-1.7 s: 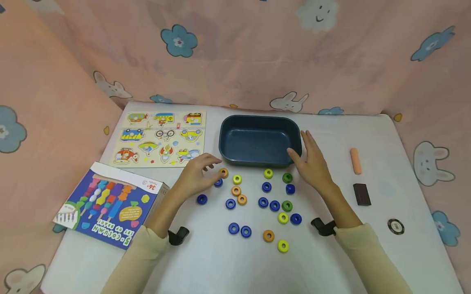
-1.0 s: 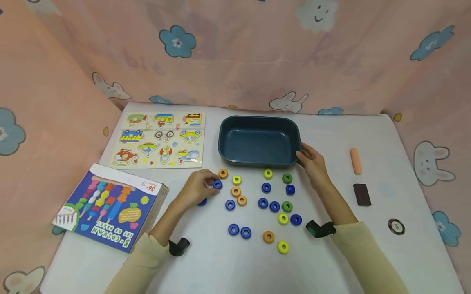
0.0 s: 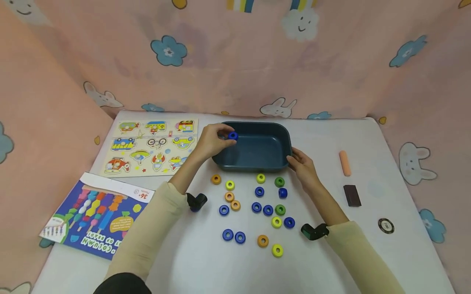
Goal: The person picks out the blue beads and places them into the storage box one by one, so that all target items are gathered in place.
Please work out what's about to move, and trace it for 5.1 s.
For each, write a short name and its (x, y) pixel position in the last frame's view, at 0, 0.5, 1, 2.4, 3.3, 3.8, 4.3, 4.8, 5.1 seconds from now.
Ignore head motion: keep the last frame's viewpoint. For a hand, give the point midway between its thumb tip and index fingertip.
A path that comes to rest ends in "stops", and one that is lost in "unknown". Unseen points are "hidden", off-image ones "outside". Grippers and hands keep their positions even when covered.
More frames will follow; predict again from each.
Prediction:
blue ring bead: (196, 206) (196, 206) (196, 206) (220, 152) (257, 157) stops
blue ring bead: (224, 210) (224, 210) (224, 210) (224, 210) (224, 210) (224, 210) (225, 213) (225, 196) (230, 165)
left hand: (236, 137) (230, 132) (213, 163) (221, 154) (234, 147) (227, 198) (228, 215) (227, 198) (232, 168)

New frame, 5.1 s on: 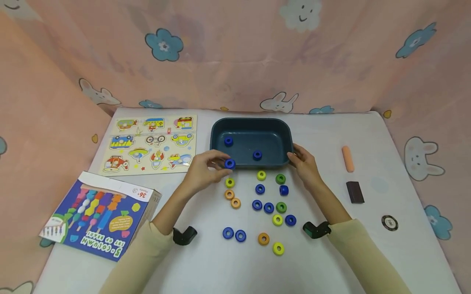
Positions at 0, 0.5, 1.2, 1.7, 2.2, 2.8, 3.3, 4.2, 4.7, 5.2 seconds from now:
blue ring bead: (230, 163) (241, 136) (241, 161) stops
blue ring bead: (228, 234) (228, 234) (228, 234) (228, 234) (228, 236) (231, 176) (238, 143) (247, 150) stops
left hand: (231, 166) (242, 136) (234, 173) (233, 232) (230, 238) (234, 179) (239, 136) (243, 195) (244, 239) (243, 231)

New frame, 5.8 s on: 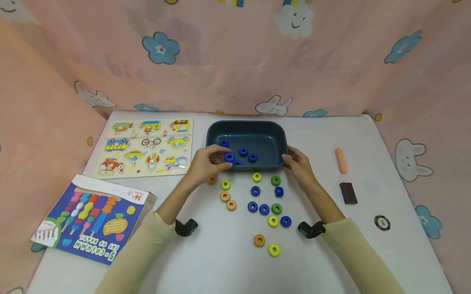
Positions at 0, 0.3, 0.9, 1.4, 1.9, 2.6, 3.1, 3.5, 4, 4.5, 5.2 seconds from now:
blue ring bead: (229, 158) (231, 144) (224, 163) stops
blue ring bead: (279, 192) (279, 192) (279, 192) (279, 192) (279, 193) (278, 183) (271, 148) (267, 144) (275, 155) stops
left hand: (232, 160) (233, 145) (213, 133) (209, 138) stops
right hand: (285, 150) (285, 150) (286, 150) (290, 170) (280, 194) (278, 184) (272, 149) (272, 140) (277, 144) (293, 187) (288, 223)

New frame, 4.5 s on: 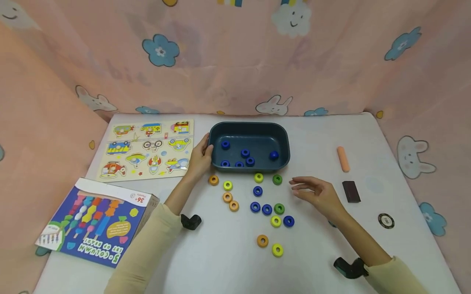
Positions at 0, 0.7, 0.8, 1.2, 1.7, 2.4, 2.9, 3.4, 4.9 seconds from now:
blue ring bead: (288, 221) (289, 221) (289, 221) (292, 214) (280, 155) (274, 163) stops
blue ring bead: (266, 209) (266, 209) (266, 209) (266, 209) (266, 209) (266, 209) (266, 209) (266, 209) (272, 156)
right hand: (295, 186) (291, 222) (290, 223) (294, 215) (283, 155) (279, 140) (282, 168) (270, 207) (274, 156)

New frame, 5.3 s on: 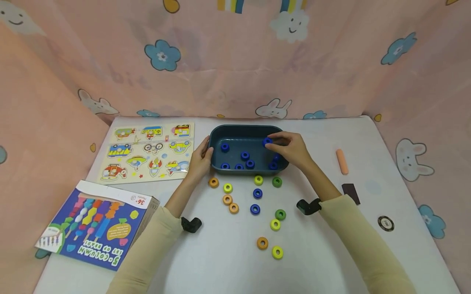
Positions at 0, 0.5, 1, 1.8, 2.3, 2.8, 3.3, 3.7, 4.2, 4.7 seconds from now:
blue ring bead: (267, 142) (260, 167) stops
blue ring bead: (258, 194) (258, 194) (258, 194) (258, 192) (261, 165) (267, 139) (261, 147) stops
right hand: (269, 142) (268, 149) (260, 190) (257, 194) (262, 166) (267, 138) (267, 151) (257, 190) (255, 212) (256, 202)

